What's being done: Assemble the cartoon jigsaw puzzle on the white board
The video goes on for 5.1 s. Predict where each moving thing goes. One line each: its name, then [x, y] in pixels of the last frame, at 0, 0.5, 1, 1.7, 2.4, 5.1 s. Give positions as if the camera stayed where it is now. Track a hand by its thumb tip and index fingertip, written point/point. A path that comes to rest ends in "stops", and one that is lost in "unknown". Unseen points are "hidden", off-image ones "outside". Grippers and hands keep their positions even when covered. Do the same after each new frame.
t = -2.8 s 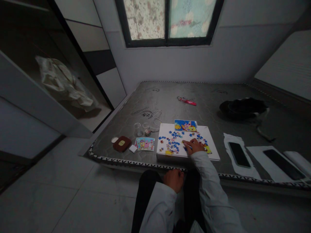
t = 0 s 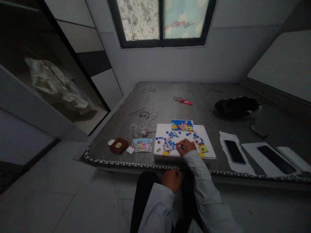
blue jigsaw piece: [183, 147] [175, 148] stops
right hand: [177, 147]/[176, 146] [170, 152]/[171, 150] [168, 151]/[169, 150] [196, 144]/[195, 143] [189, 148]/[189, 146] unknown

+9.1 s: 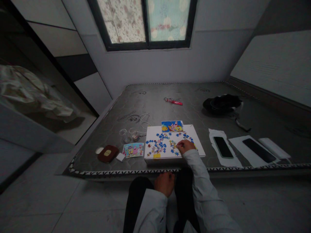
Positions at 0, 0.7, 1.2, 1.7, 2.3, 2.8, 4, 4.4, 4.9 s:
yellow patterned jigsaw piece: hidden hidden hidden [175, 144] [172, 143] [170, 149] [164, 150] stops
right hand: [178, 146]/[178, 146] [175, 146]/[176, 144] [174, 148]/[176, 145] [175, 149]/[175, 145] [175, 147]/[172, 143] [173, 146]/[173, 145] [174, 147]/[173, 145] [174, 148]/[172, 144] [173, 149]/[172, 147]

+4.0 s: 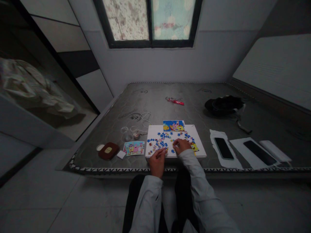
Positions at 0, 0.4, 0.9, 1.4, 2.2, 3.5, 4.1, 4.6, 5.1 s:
right hand: [175, 146]/[174, 144] [175, 147]/[173, 144] [175, 148]/[173, 147] [177, 144]/[176, 142] [190, 144]/[186, 141] [183, 153]/[181, 150] [177, 149]/[176, 148] [184, 150]/[183, 149] [188, 146]/[187, 145]

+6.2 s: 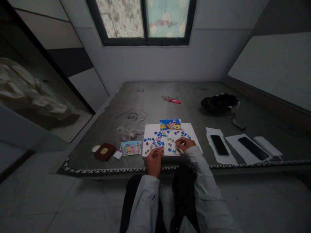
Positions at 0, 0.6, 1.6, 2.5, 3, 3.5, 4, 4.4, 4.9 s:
yellow jigsaw piece: [176, 142] [163, 148] stops
yellow jigsaw piece: hidden hidden hidden hidden hidden hidden [175, 143] [166, 147] [164, 147]
right hand: [177, 145]/[176, 143] [164, 148]/[164, 146] [164, 149]/[165, 147] [182, 143]/[183, 142] [181, 145]/[181, 143] [177, 144]/[177, 141] [176, 145]/[175, 143] [167, 147]/[167, 147] [166, 149]/[165, 148]

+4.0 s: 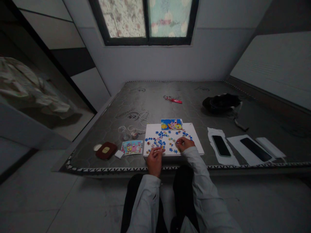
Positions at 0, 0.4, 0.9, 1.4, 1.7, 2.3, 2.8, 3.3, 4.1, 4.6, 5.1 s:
yellow jigsaw piece: [176, 143] [167, 147] [166, 147] [166, 148] [166, 147] [165, 147] [168, 148] [169, 147] [179, 140] hidden hidden
right hand: [177, 145]/[177, 143] [168, 147]/[168, 147] [167, 149]/[166, 148] [167, 149]/[166, 148] [167, 148]/[166, 148] [166, 149]/[166, 148] [168, 150]/[168, 149] [170, 147]/[169, 147] [181, 142]/[179, 140] [179, 141]/[179, 139] [172, 145]/[173, 144]

